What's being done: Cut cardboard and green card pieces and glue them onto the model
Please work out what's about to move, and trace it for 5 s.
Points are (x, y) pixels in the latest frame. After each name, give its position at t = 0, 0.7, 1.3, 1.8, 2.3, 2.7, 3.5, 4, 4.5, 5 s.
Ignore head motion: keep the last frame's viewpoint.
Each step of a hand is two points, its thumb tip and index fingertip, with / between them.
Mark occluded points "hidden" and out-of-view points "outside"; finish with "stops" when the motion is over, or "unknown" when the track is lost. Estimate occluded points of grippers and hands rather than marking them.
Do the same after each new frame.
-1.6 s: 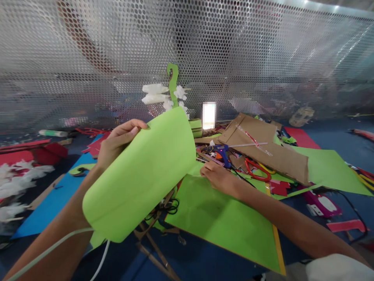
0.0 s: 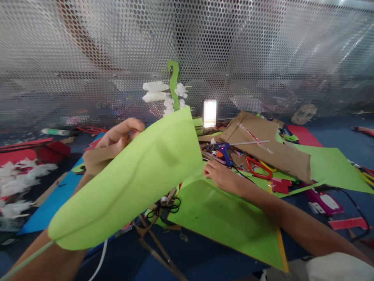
light green card sheet: (136, 181) (165, 221) stops
left hand: (132, 140)/(143, 129) (166, 172)/(176, 166) (190, 188)/(201, 183) (193, 189)/(202, 184) (192, 190)/(201, 184) (193, 191)/(201, 186) (192, 191)/(202, 186) (200, 188)/(205, 176) (201, 182)/(207, 173) (199, 175)/(202, 176)
right hand: (207, 174)/(206, 177) (204, 175)/(204, 176) (204, 175)/(205, 176) (207, 166)/(205, 167) (203, 173)/(204, 175) (203, 170)/(203, 171) (210, 169)/(202, 165) (213, 154)/(211, 153) (211, 174)/(209, 169) (215, 175)/(212, 177)

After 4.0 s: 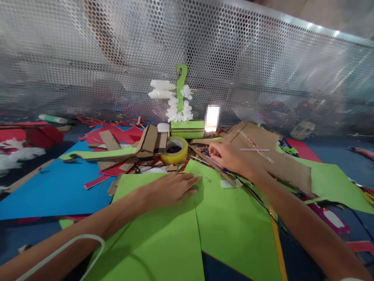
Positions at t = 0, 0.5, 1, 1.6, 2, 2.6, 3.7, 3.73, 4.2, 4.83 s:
left hand: (196, 190)/(202, 179) (198, 184)/(204, 176) (196, 177)/(199, 179) (193, 180)/(194, 182) (196, 178)/(198, 181) (192, 170)/(189, 172) (194, 169)/(192, 170) (194, 169)/(192, 169) (184, 164)/(192, 159) (194, 191)/(206, 185)
right hand: (213, 156)/(211, 154) (208, 177)/(207, 171) (213, 178)/(210, 180) (215, 179)/(208, 182) (215, 179)/(206, 182) (216, 178)/(207, 181) (214, 181)/(209, 182) (214, 181)/(209, 182) (210, 186)/(203, 176) (219, 175)/(211, 179)

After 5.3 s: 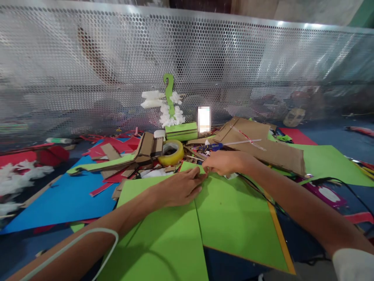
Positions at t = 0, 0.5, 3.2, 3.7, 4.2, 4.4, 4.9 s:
light green card sheet: (159, 228) (159, 228) (231, 179) (221, 208) (225, 214) (215, 200) (210, 228)
brown cardboard strip: hidden hidden (139, 186) (140, 185) (159, 170) (165, 169) (179, 177)
left hand: (202, 188)/(208, 179) (199, 189)/(208, 181) (155, 178)/(159, 174) (141, 186)/(148, 181) (167, 161)/(161, 165) (174, 159)/(171, 163) (188, 171)/(189, 168)
right hand: (217, 169)/(209, 175) (215, 169)/(207, 174) (225, 153)/(217, 148) (208, 176)/(206, 174) (211, 182)/(217, 177) (208, 163)/(214, 160) (206, 165)/(204, 151)

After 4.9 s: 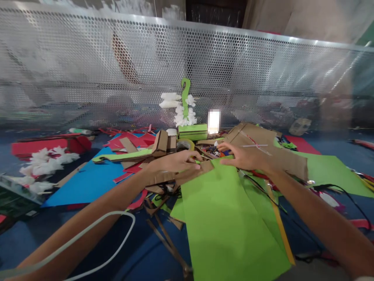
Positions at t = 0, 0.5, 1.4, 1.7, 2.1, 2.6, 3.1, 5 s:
brown cardboard strip: (195, 172) (208, 175) (208, 170) (211, 163) (208, 165) (208, 160) hidden (181, 150)
left hand: (203, 167)/(201, 165) (202, 182)/(199, 176) (196, 182)/(198, 175) (201, 161)/(195, 164) (201, 151)/(195, 156) (203, 151)/(203, 155) unknown
right hand: (219, 163)/(216, 151) (217, 178)/(216, 172) (213, 172)/(215, 169) (214, 166)/(217, 167) (211, 170)/(215, 171) (209, 167)/(213, 169) (248, 158)/(249, 159) unknown

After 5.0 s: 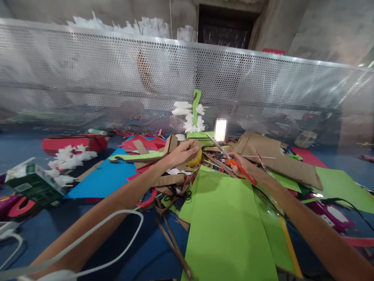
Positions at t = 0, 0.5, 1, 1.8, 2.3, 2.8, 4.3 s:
brown cardboard strip: (192, 155) (206, 158) (207, 158) (211, 159) (214, 161) (220, 164) (211, 161)
scissors with red and yellow handles: hidden (230, 169) (231, 169) (230, 170) (229, 171) (239, 166) (232, 172)
left hand: (203, 148)/(199, 152) (208, 151)/(205, 158) (208, 152)/(205, 158) (208, 153)/(205, 160) (208, 153)/(206, 159) (207, 152)/(205, 156) (210, 155)/(207, 160)

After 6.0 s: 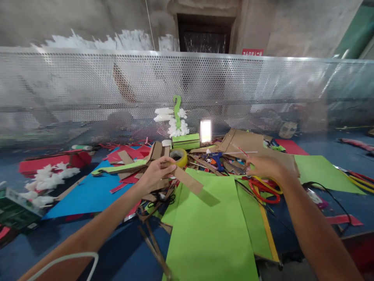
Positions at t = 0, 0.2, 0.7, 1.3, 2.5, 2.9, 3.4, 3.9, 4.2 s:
brown cardboard strip: (187, 180) (188, 180) (202, 179) (201, 186) (195, 171) (188, 171) stops
brown cardboard strip: (148, 184) (148, 184) (148, 184) (148, 184) (157, 172) (181, 168) stops
left hand: (178, 166)/(174, 165) (177, 168)/(172, 167) (180, 182)/(183, 176) (180, 207)/(188, 198) (164, 167)/(160, 170) (182, 161)/(181, 157) (185, 161)/(187, 153) (185, 160)/(185, 154) (184, 159)/(183, 153)
right hand: (248, 172)/(248, 170) (213, 168)/(214, 166) (202, 177)/(202, 175) (202, 190)/(199, 183) (188, 168)/(190, 166) (182, 164)/(178, 163) (181, 167)/(180, 162) (181, 168)/(184, 160) (180, 171)/(183, 160)

